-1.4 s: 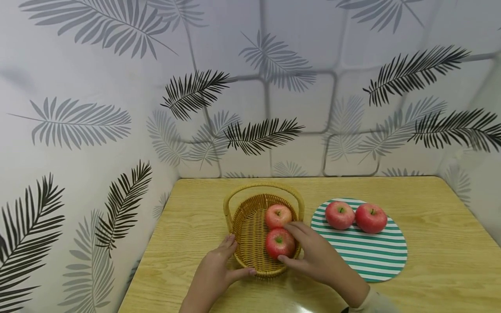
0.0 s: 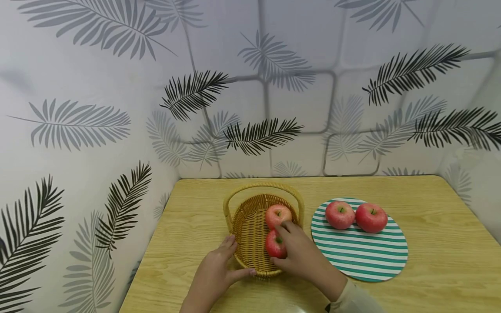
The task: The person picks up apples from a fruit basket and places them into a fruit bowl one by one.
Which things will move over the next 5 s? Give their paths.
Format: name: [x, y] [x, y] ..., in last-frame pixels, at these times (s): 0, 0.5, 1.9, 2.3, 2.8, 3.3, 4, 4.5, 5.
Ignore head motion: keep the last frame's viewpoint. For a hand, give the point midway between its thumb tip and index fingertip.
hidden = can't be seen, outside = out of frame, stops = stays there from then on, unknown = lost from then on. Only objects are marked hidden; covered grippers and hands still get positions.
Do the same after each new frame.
red apple: [278, 244] [277, 244] [275, 245] [276, 245] [282, 245] [291, 244] [304, 245] [313, 244] [327, 242]
right hand: [272, 236] [271, 238] [270, 237] [270, 237] [275, 236] [283, 237] [295, 238] [304, 237] [315, 234]

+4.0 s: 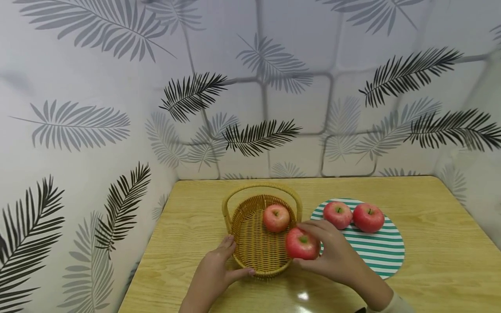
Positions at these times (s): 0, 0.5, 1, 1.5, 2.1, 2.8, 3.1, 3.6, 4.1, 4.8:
red apple: [302, 244] [311, 244] [325, 242] [337, 243] [352, 244] [363, 243] [366, 242] [371, 242] stops
right hand: [293, 237] [302, 237] [313, 234] [323, 235] [337, 235] [348, 233] [351, 234] [355, 234] stops

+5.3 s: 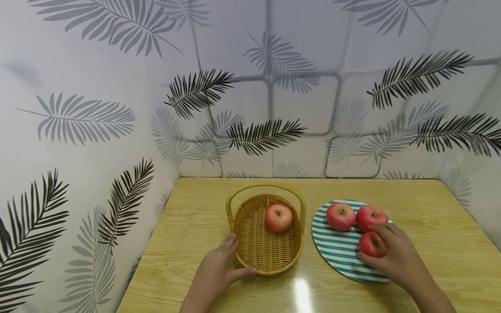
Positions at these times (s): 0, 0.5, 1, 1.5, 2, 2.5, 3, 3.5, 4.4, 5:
right hand: [352, 234] [342, 234] [328, 235] [310, 234] [289, 236] [278, 236] [268, 231] [264, 223] [263, 211] [266, 210]

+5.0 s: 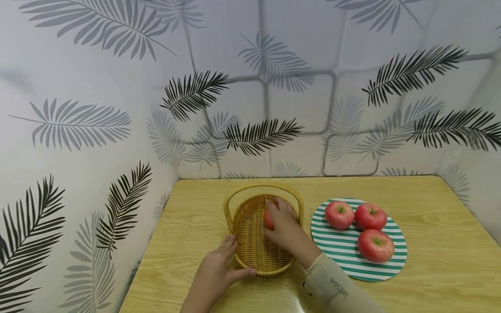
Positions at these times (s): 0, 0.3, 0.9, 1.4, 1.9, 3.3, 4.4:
red apple: [276, 218] [275, 218] [270, 222] [266, 225] [265, 229] [284, 243] [309, 240]
right hand: [265, 210] [266, 212] [264, 215] [261, 220] [259, 223] [275, 236] [299, 234]

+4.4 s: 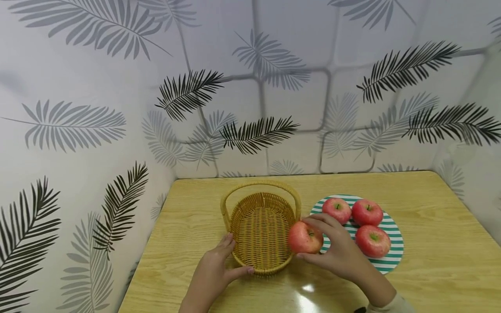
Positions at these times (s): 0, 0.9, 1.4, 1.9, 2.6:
red apple: [305, 237] [324, 235] [334, 234] [339, 237] [340, 236]
right hand: [296, 232] [313, 228] [320, 229] [325, 231] [326, 229]

